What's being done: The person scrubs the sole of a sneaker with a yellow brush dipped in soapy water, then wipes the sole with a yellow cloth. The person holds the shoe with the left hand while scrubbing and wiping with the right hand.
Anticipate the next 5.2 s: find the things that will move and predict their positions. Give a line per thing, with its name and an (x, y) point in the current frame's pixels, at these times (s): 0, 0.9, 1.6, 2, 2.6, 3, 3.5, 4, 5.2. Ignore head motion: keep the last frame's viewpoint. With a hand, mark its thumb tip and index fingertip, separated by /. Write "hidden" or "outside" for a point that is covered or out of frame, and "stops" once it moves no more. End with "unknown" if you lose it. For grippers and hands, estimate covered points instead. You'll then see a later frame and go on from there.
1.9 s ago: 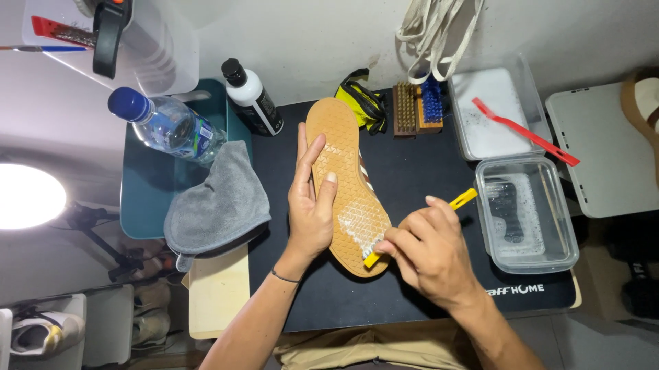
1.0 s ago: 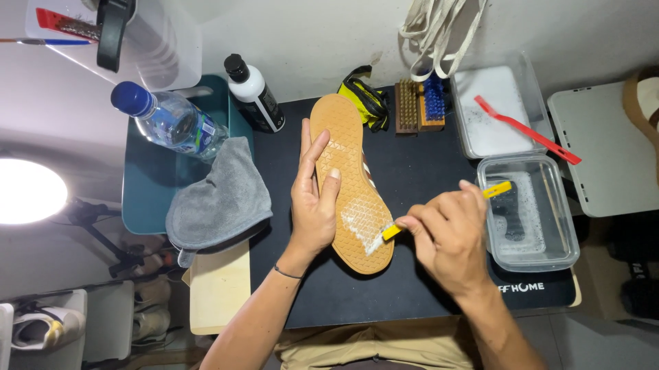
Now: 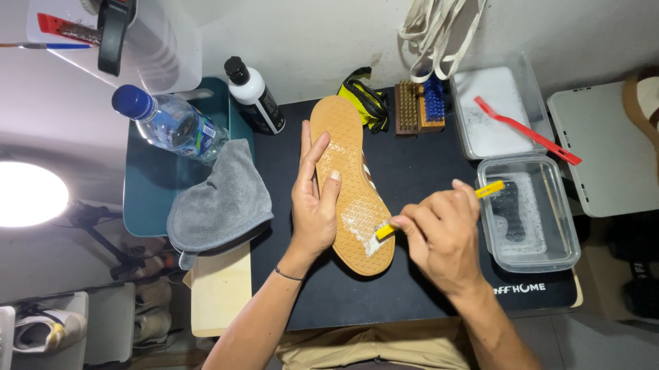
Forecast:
yellow brush: (440, 211) (445, 200) (428, 198) (425, 201) (426, 196) (421, 200) (420, 200) (413, 218) (417, 228)
right hand: (388, 219)/(404, 217) (395, 206)/(411, 206) (382, 210)/(396, 208) (378, 215)/(392, 211) (378, 207)/(394, 205) (373, 210)/(387, 207) (370, 206)/(386, 203) (367, 213)/(378, 212) (387, 213)/(391, 217)

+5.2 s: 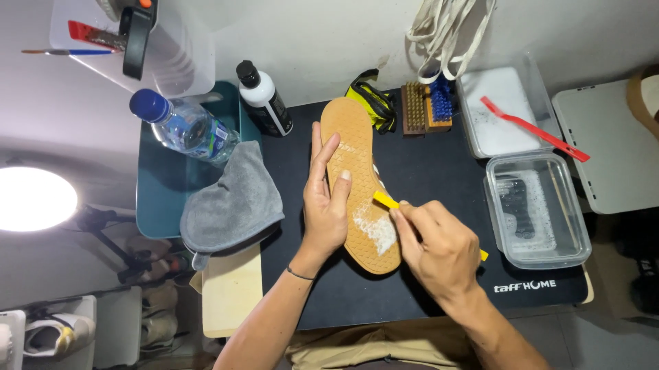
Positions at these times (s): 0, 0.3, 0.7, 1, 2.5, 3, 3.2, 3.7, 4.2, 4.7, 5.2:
yellow brush: (428, 225) (422, 242) (435, 241) (436, 245) (438, 257) (440, 253) (452, 246) (450, 240) (436, 231) (443, 222) (459, 214)
right hand: (397, 211)/(401, 215) (388, 230)/(392, 233) (399, 233)/(402, 230) (407, 230)/(411, 227) (407, 245)/(409, 243) (409, 241)/(411, 238) (421, 233)/(423, 232) (413, 244)/(409, 237) (417, 248)/(399, 239) (435, 243)/(408, 230) (439, 229)/(421, 220)

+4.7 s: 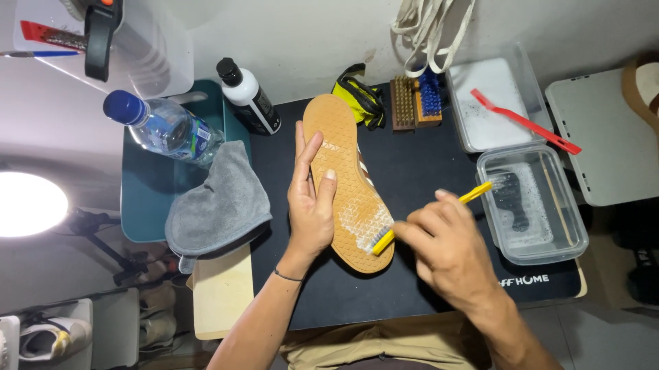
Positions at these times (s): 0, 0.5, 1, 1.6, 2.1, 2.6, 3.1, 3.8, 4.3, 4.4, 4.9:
sneaker with tan gum sole: (346, 183) (346, 183) (346, 183) (344, 184) (342, 183) (342, 185) (343, 186) (341, 190) stops
yellow brush: (431, 218) (448, 210) (446, 209) (418, 218) (407, 226) (411, 220) (490, 140) stops
yellow cloth with dark trim: (359, 98) (359, 98) (359, 98) (359, 98) (359, 98) (359, 98) (359, 98) (359, 98) (343, 93) (345, 102) (369, 123)
left hand: (330, 170)/(320, 134) (330, 171)/(320, 135) (330, 171)/(320, 135) (327, 172)/(319, 135) (326, 172)/(318, 135) (327, 172)/(317, 135) (328, 174)/(313, 135) (323, 176)/(307, 134) (322, 180)/(282, 133) (320, 178)/(286, 128) (325, 178)/(287, 128)
right hand: (423, 240)/(395, 227) (428, 225)/(409, 217) (417, 220)/(408, 216) (397, 233)/(382, 226) (372, 220)/(370, 212) (376, 214)/(376, 204) (496, 149)/(491, 136) (459, 124)/(469, 118) (348, 110)/(361, 100) (347, 117)/(359, 105) (380, 118)/(391, 111)

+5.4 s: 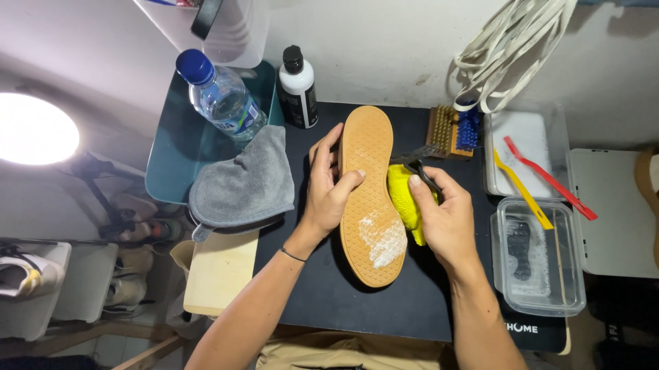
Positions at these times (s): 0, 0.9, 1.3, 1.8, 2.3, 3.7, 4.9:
yellow cloth with dark trim: (411, 195) (414, 190) (417, 189) (401, 200) (406, 206) (424, 245) (398, 212)
left hand: (360, 178)/(340, 128) (362, 174)/(344, 126) (361, 175)/(342, 127) (364, 158)/(342, 123) (358, 157)/(339, 126) stops
right hand: (412, 176)/(406, 172) (424, 222)/(424, 167) (412, 202)/(420, 195) (386, 213)/(384, 193) (402, 218)/(393, 212) (443, 233)/(433, 240) (385, 232)/(379, 225)

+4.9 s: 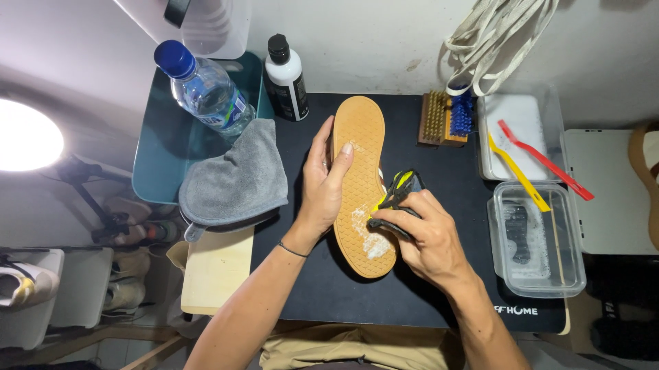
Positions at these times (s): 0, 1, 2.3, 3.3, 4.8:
yellow cloth with dark trim: (394, 201) (403, 204) (392, 208) (422, 212) (415, 208)
right hand: (382, 223)/(376, 216) (393, 217)/(388, 203) (393, 241)/(366, 246) (452, 242)/(420, 217) (460, 215)/(449, 174)

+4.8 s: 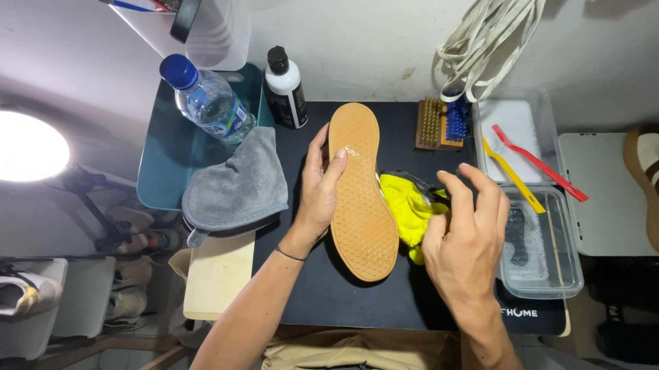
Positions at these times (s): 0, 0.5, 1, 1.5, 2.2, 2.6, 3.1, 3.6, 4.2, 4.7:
yellow cloth with dark trim: (412, 211) (420, 206) (423, 205) (395, 199) (394, 193) (408, 208) (427, 233) (405, 201) (410, 218) (418, 223)
right hand: (456, 217)/(443, 178) (406, 224)/(393, 192) (401, 219)/(396, 200) (398, 207)/(389, 192) (379, 202)/(374, 187) (384, 220)/(380, 209) (399, 253)/(394, 246) (371, 215)/(367, 198) (362, 239)/(359, 239) (395, 238)/(384, 234)

